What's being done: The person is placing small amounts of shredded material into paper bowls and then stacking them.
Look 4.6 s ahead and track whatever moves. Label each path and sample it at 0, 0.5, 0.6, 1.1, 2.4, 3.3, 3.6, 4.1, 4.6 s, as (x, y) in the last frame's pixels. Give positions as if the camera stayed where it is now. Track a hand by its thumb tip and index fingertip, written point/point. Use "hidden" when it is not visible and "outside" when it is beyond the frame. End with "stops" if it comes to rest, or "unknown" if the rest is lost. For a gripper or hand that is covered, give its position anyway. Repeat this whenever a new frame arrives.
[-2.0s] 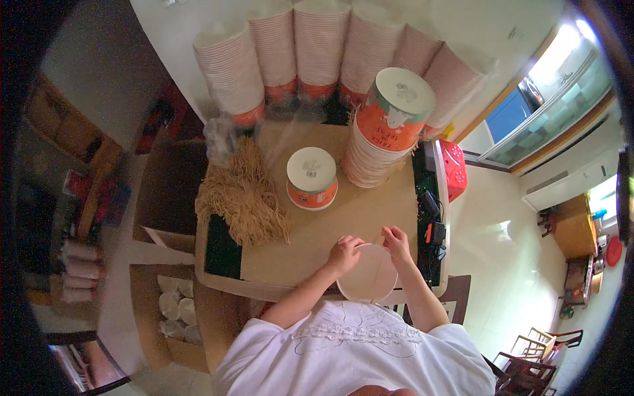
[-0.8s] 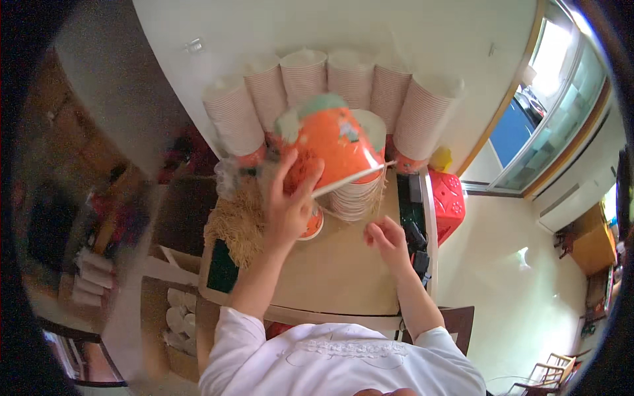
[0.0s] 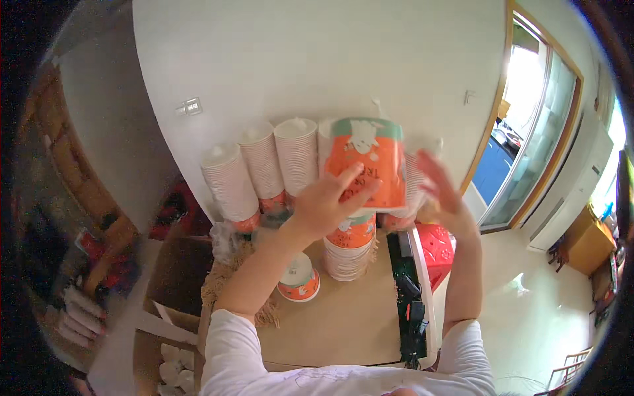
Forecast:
orange Halloween paper bucket: (367, 163) (381, 199) (380, 193) (377, 195) (358, 199) (354, 209) stops
left hand: (354, 195)/(365, 171) (321, 219)/(293, 195) (333, 228)/(318, 203) (314, 223)/(317, 227) (331, 232)/(336, 229) (329, 240)/(331, 240) (326, 243)/(327, 241) (346, 255)/(344, 255) (376, 256)/(379, 254)
right hand: (417, 209)/(430, 153) (428, 166)/(423, 164) (427, 163)/(420, 161) (426, 171)/(422, 171) (386, 190)/(381, 188) (380, 208)/(374, 204) stops

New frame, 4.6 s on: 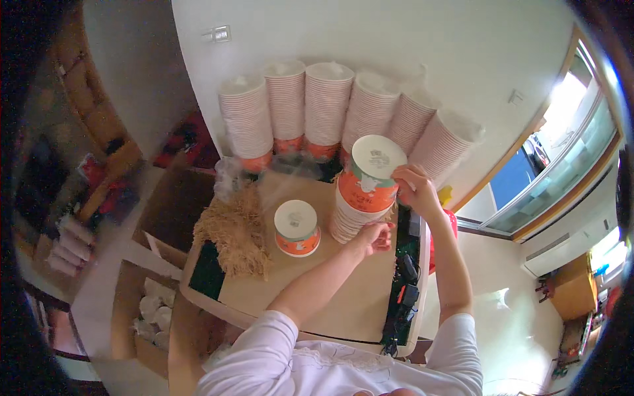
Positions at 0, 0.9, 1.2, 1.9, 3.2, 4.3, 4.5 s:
orange Halloween paper bucket: (296, 225) (296, 225) (299, 233) (303, 242) (327, 277) (339, 274) (339, 274)
left hand: (385, 227)/(388, 226) (270, 239)/(273, 242) (275, 228)/(275, 228) (278, 230)/(276, 234) (255, 289)/(255, 288) (234, 263)/(236, 267) (253, 280)/(251, 285)
right hand: (401, 180)/(398, 176) (331, 256)/(329, 252) (329, 247)/(330, 244) (324, 249)/(325, 247) (333, 308)/(332, 304) (338, 321)/(338, 319) (327, 328)/(324, 324)

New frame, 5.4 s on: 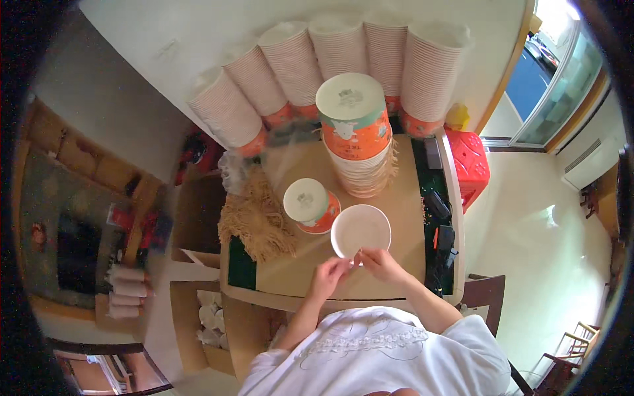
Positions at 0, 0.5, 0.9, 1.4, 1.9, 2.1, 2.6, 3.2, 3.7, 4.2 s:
orange Halloween paper bucket: (361, 233) (361, 233) (361, 233) (361, 233) (359, 256) (358, 255) (368, 258) stops
strand of tan twine: (353, 263) (357, 246) (358, 243) (381, 262) (394, 248) (391, 256) (347, 249) (343, 256) stops
left hand: (347, 264)/(350, 261) (352, 242)/(354, 244) (352, 238)/(352, 239) (360, 255)/(358, 244) (350, 270)/(350, 267) (327, 245)/(324, 234) (339, 260)/(337, 251) (332, 260)/(335, 252) (333, 262)/(336, 254) (334, 257)/(335, 252)
right hand: (361, 255)/(357, 263) (362, 253)/(362, 247) (363, 247)/(365, 241) (385, 242)/(386, 241) (398, 245)/(396, 244) (347, 248)/(347, 247) (351, 251)/(350, 253) (346, 257)/(345, 255) stops

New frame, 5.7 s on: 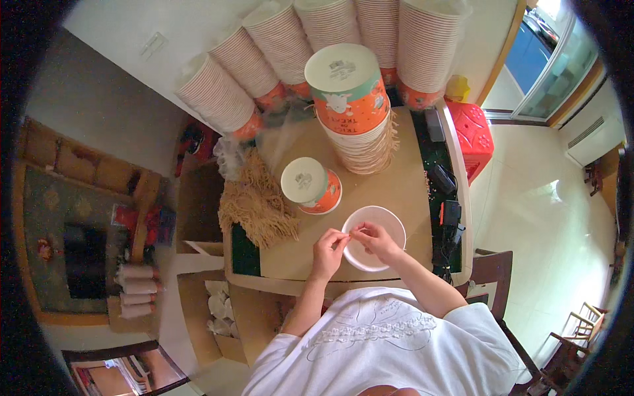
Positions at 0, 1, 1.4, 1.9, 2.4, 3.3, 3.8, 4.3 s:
strand of tan twine: (350, 235) (347, 233) (347, 234) (347, 236) (348, 237) (347, 238) (340, 243) (346, 238)
left hand: (348, 238)/(347, 238) (337, 240)/(340, 231) (339, 240)/(341, 232) (339, 238)/(340, 235) (338, 239)/(338, 232) (340, 242)/(341, 237) (330, 237)/(329, 232) (341, 239)/(343, 235)

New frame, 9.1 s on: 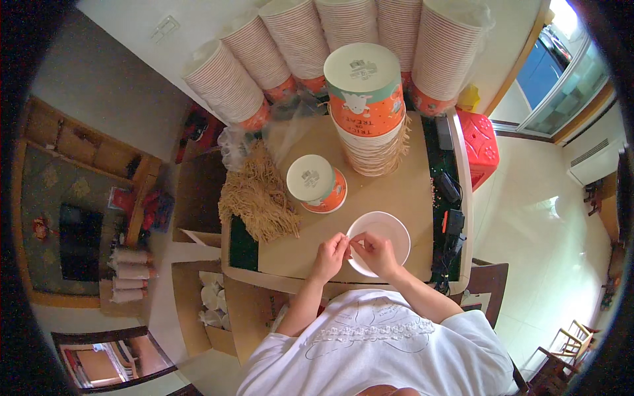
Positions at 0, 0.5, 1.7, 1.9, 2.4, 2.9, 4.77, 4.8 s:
left hand: (347, 237)/(348, 248) (338, 239)/(341, 233) (340, 246)/(343, 239) (340, 246)/(344, 239) (342, 246)/(344, 241) (342, 243)/(343, 241) (351, 245)/(352, 234) (351, 246)/(353, 235)

